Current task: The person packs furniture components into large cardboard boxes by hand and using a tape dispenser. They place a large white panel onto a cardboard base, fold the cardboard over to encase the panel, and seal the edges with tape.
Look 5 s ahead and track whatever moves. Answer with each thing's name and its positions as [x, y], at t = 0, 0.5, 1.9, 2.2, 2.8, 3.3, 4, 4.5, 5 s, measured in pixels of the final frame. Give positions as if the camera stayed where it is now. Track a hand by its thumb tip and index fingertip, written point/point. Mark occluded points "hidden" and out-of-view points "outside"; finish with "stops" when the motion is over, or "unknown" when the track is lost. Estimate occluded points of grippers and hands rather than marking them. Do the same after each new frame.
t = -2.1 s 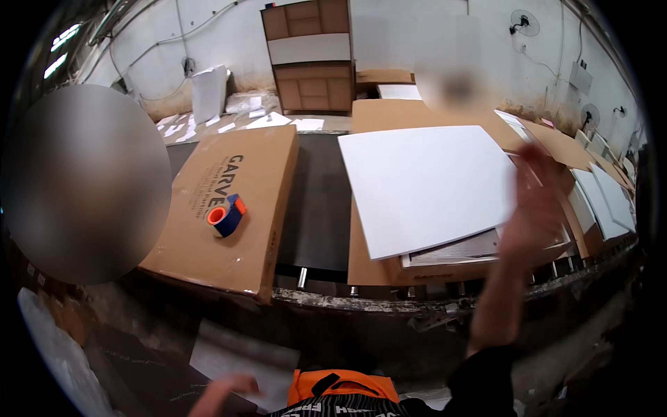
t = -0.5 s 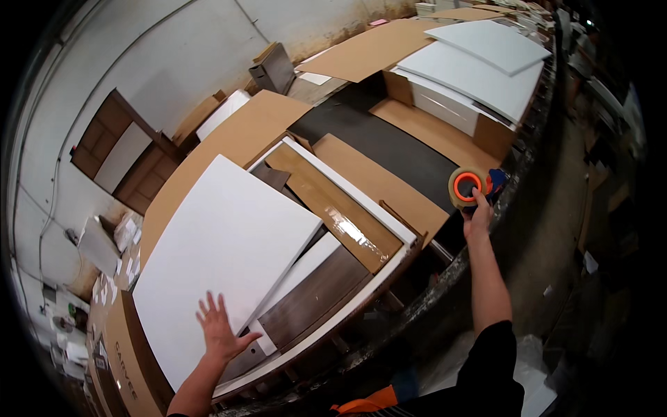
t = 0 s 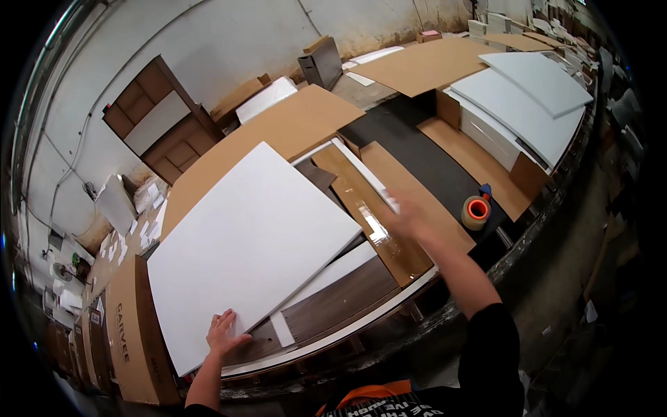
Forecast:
large white foam panel: [245, 248] [239, 240] [285, 266] [287, 267] [287, 269] [282, 276] [282, 276] [282, 276] hidden
large GARVEE cardboard box: [297, 250] [297, 250] [297, 250] [297, 250] [297, 250] [297, 250] [255, 230] [277, 257] [292, 260]
left hand: [249, 337]/[225, 311] [155, 350]/[155, 356] [217, 374]/[195, 359] [243, 370]/[221, 347] [342, 344]/[326, 314] [339, 354]/[323, 327] [337, 355]/[326, 328] [330, 347]/[325, 334] [294, 366]/[283, 328]
right hand: [380, 209]/[393, 187] [312, 176]/[342, 170] [409, 262]/[426, 240] [376, 309]/[387, 273] [364, 307]/[374, 268] [383, 120]/[390, 126] [366, 145]/[371, 146] [368, 327]/[353, 298] [361, 337]/[364, 303]

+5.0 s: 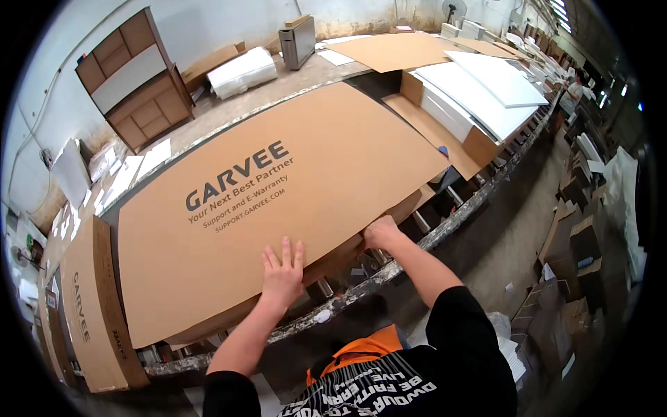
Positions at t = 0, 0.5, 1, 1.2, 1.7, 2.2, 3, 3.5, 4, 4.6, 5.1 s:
orange and blue tape dispenser: [442, 162] [442, 162] [442, 162] [442, 162] [459, 161] [405, 244] [288, 262] [312, 318] [172, 321] [220, 367] [213, 358]
large GARVEE cardboard box: [271, 208] [276, 209] [282, 206] [264, 211] [258, 220] stops
left hand: [305, 289]/[298, 243] [299, 285]/[296, 252] [350, 253]/[356, 217] [341, 257]/[345, 223] [346, 251]/[355, 214] [344, 252]/[351, 217] [248, 310]/[246, 286] [226, 322]/[214, 298] [193, 335]/[183, 320] [200, 304]/[181, 276] [204, 339]/[209, 338]
right hand: [363, 257]/[361, 226] [373, 205]/[373, 195] [381, 202]/[379, 192] [429, 175]/[441, 169] [463, 169]/[463, 147] [401, 248]/[402, 239] [290, 254]/[297, 245] [313, 319]/[318, 305] [168, 312]/[176, 300] [235, 375]/[232, 355] [249, 360]/[216, 357]

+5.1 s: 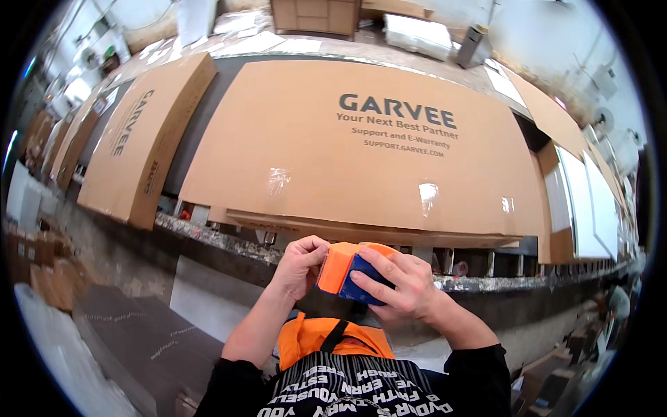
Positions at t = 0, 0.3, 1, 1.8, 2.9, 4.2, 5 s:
orange and blue tape dispenser: [354, 273] [421, 242] [386, 239] [504, 251] [447, 178] [285, 149] [285, 149]
large GARVEE cardboard box: [370, 151] [370, 151] [370, 151] [370, 151] [356, 150] [354, 176] [335, 213]
left hand: [324, 242]/[329, 244] [222, 217]/[219, 219] [304, 213]/[304, 194] [485, 243]/[490, 209] [228, 154]/[229, 136] [320, 206]/[311, 196] [225, 351]/[221, 335]
right hand: [375, 293]/[358, 275] [437, 264]/[417, 244] [399, 257]/[385, 235] [509, 247]/[509, 241] [455, 180]/[458, 156] [481, 159]/[485, 164] [430, 340]/[449, 334]

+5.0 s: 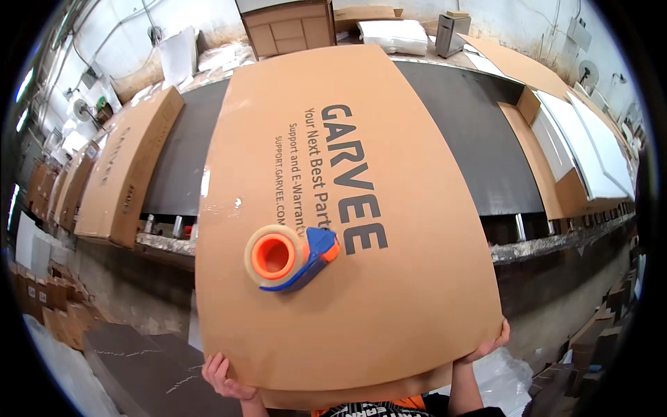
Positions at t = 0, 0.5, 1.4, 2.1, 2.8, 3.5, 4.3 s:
orange and blue tape dispenser: [289, 257] [289, 257] [289, 257] [457, 162] [388, 299] [283, 270] [377, 331]
large GARVEE cardboard box: [339, 208] [337, 161] [304, 144] stops
left hand: [230, 374]/[225, 357] [273, 260]/[254, 224] [345, 248]/[353, 208] [370, 248]/[383, 203] [291, 259]/[302, 208] [231, 265]/[224, 212] [386, 157]/[394, 137]
right hand: [473, 324]/[493, 312] [448, 228]/[459, 216] [304, 175]/[340, 167] [456, 162]/[456, 131] [372, 302]/[384, 279] [242, 297]/[251, 293] [406, 308]/[403, 280]

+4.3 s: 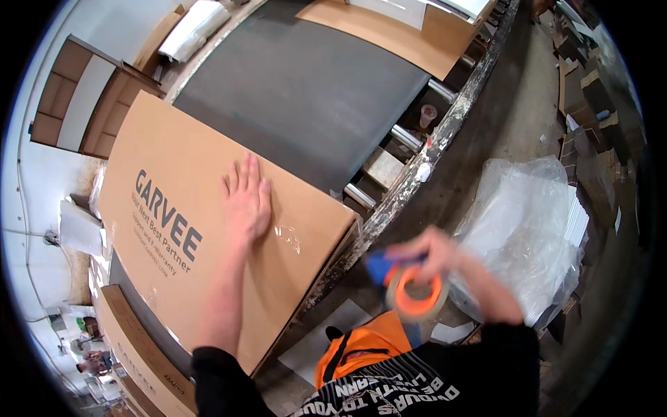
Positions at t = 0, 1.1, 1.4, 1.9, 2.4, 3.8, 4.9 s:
orange and blue tape dispenser: [409, 283] [245, 387] [224, 357] [242, 382] [312, 373] [334, 342] [187, 165]
large GARVEE cardboard box: [214, 229] [214, 229] [214, 229] [214, 229] [214, 229] [177, 258] [173, 210]
left hand: [273, 179]/[261, 152] [256, 366]/[257, 357] [249, 367]/[262, 362] [245, 373]/[260, 363] [216, 360]/[226, 335] [315, 234]/[314, 214] [307, 293]/[291, 263]
right hand: [408, 275]/[385, 256] [239, 395]/[245, 375] [236, 366]/[230, 353] [236, 388]/[239, 367] [320, 380]/[320, 362] [357, 341]/[328, 330] [197, 161]/[193, 153]

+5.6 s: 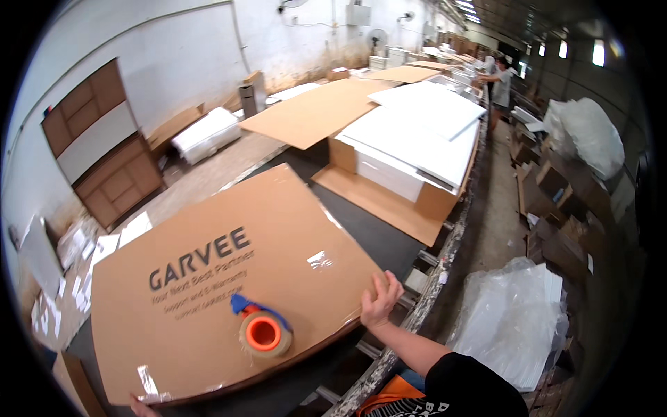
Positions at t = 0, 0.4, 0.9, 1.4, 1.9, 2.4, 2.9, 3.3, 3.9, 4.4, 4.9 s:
orange and blue tape dispenser: [262, 326] [262, 326] [262, 326] [262, 326] [262, 326] [262, 326] [262, 326] [262, 326] [262, 326] [262, 326] [345, 334]
large GARVEE cardboard box: [229, 287] [229, 282] [212, 313] [214, 323] [233, 331] [301, 377] [316, 380] [310, 355] [337, 335] [283, 334] [262, 357]
left hand: [130, 386]/[133, 383] outside [148, 380]/[132, 370] [126, 304]/[128, 316] [119, 336]/[122, 348] outside outside outside outside [380, 400]/[366, 370] [378, 396]/[367, 365]
right hand: [366, 294]/[374, 277] [343, 194]/[344, 186] [296, 232]/[301, 218] [305, 360]/[339, 339] [313, 361]/[338, 337] [404, 356]/[411, 334] [463, 367]/[469, 349] [443, 305]/[445, 290] [460, 324]/[449, 311] [291, 280]/[274, 253] [352, 337]/[335, 313]

